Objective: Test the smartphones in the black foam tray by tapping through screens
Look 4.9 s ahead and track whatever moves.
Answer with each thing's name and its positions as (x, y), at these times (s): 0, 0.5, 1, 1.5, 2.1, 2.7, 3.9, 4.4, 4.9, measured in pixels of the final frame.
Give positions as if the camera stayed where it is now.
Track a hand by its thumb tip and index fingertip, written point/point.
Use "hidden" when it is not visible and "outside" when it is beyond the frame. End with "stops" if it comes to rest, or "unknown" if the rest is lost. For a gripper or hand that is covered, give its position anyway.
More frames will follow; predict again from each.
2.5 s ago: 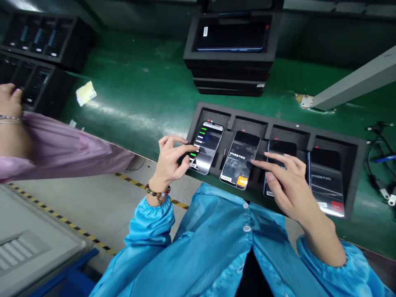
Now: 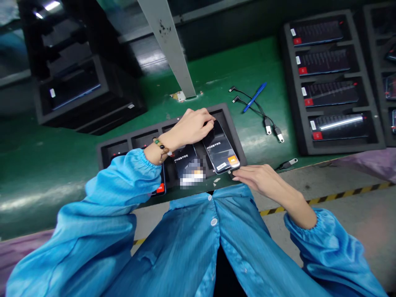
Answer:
short black USB adapter cable: (259, 109) (259, 109) (249, 92) (258, 145) (225, 187) (227, 186) (215, 184) stops
short black USB adapter cable: (254, 111) (254, 111) (254, 111) (254, 111) (254, 111) (254, 111) (244, 98) (210, 155) (178, 207)
left hand: (213, 121)/(216, 123) (215, 123)/(216, 123) (190, 125)/(196, 130) (176, 128)/(180, 131) (184, 134)/(183, 141) (183, 134)/(182, 144) (171, 133)/(179, 136) unknown
right hand: (235, 179)/(231, 178) (236, 177)/(238, 176) (237, 87)/(242, 90) (239, 173)/(232, 165) (200, 194)/(199, 190) (200, 194)/(199, 191) (231, 113)/(233, 114) unknown

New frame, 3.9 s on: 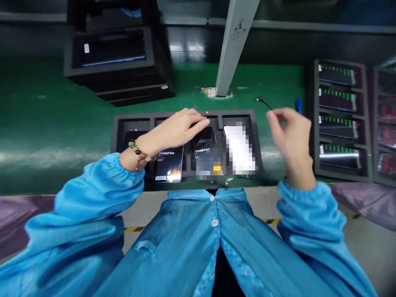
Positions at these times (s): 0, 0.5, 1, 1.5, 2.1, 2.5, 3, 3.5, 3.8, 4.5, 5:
short black USB adapter cable: (272, 111) (229, 153) (183, 199) (179, 188) (178, 186) (177, 182) stops

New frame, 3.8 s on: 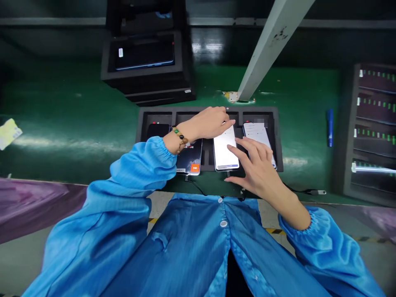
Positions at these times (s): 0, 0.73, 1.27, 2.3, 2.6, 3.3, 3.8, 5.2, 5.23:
blue pen: (330, 128) (330, 128) (330, 128) (330, 128) (330, 128) (246, 194) (248, 206) (276, 203) (278, 202)
left hand: (235, 120)/(229, 126) (221, 174)/(233, 168) (218, 162)/(226, 152) (122, 140)/(123, 137) (121, 139)/(134, 148) (267, 201)/(251, 189) (254, 206)/(240, 206) (228, 199)/(219, 196) (228, 199)/(219, 196)
right hand: (225, 175)/(225, 146) (283, 176)/(278, 165) (278, 167)/(276, 152) (295, 149)/(289, 143) (317, 134)/(308, 134) (258, 199)/(253, 192) (245, 208)/(241, 195) (232, 163)/(241, 177) (233, 164)/(242, 178)

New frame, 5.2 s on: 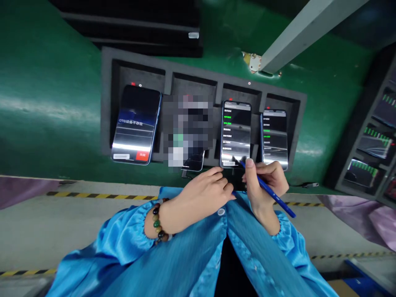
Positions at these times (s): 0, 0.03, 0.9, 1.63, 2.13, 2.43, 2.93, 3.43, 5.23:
blue pen: (270, 191) (271, 191) (275, 191) (321, 189) (300, 180) (301, 179) (310, 180) (267, 192) (264, 188)
blue pen cap: (235, 193) (234, 193) (234, 193) (245, 205) (259, 209) (260, 208) (252, 202) hidden hidden
left hand: (234, 196)/(223, 192) (234, 196)/(223, 192) (235, 195)/(223, 192) (250, 209)/(232, 203) (264, 213)/(245, 206) (265, 214)/(246, 206) (247, 205)/(236, 198) unknown
right hand: (248, 160)/(257, 177) (250, 160)/(258, 178) (253, 162)/(260, 181) (308, 161)/(311, 175) (292, 160)/(298, 177) (291, 160)/(298, 176) (304, 161)/(309, 178) (242, 177)/(248, 184) (234, 173)/(239, 186)

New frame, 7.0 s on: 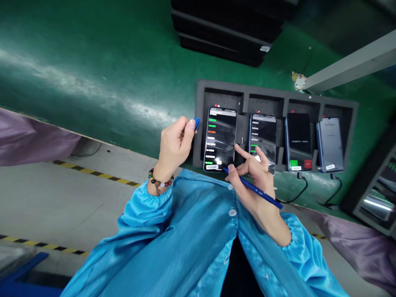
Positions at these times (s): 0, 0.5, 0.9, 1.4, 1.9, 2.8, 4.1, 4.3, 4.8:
blue pen: (254, 189) (255, 188) (289, 195) (276, 196) (292, 220) (382, 157) stops
blue pen cap: (196, 124) (197, 123) (198, 135) (254, 186) hidden hidden hidden hidden hidden
left hand: (193, 123)/(189, 137) (193, 123)/(189, 138) (197, 139)/(199, 143) (257, 193)/(266, 184) (310, 221)/(318, 214) (210, 97)/(203, 88) (213, 107)/(211, 100) stops
right hand: (231, 169)/(236, 182) (233, 168)/(241, 180) (262, 169)/(271, 183) (284, 189)/(291, 205) (318, 230)/(323, 230) (329, 164)/(347, 148) (291, 175)/(293, 158) (289, 175)/(287, 161) (285, 173)/(281, 159)

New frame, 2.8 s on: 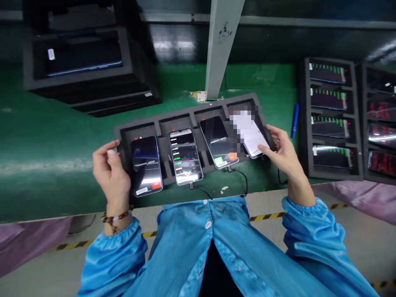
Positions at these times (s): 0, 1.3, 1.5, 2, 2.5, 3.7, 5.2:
left hand: (112, 152)/(115, 143) (113, 159)/(123, 150) (111, 160)/(124, 150) (111, 159)/(124, 150) (111, 159)/(124, 150) (109, 160)/(123, 150) (107, 160)/(123, 151)
right hand: (258, 146)/(267, 126) (222, 174)/(211, 160) (220, 174)/(211, 164) (217, 174)/(209, 164) (233, 175)/(223, 161) (238, 170)/(228, 160) (239, 169)/(229, 161)

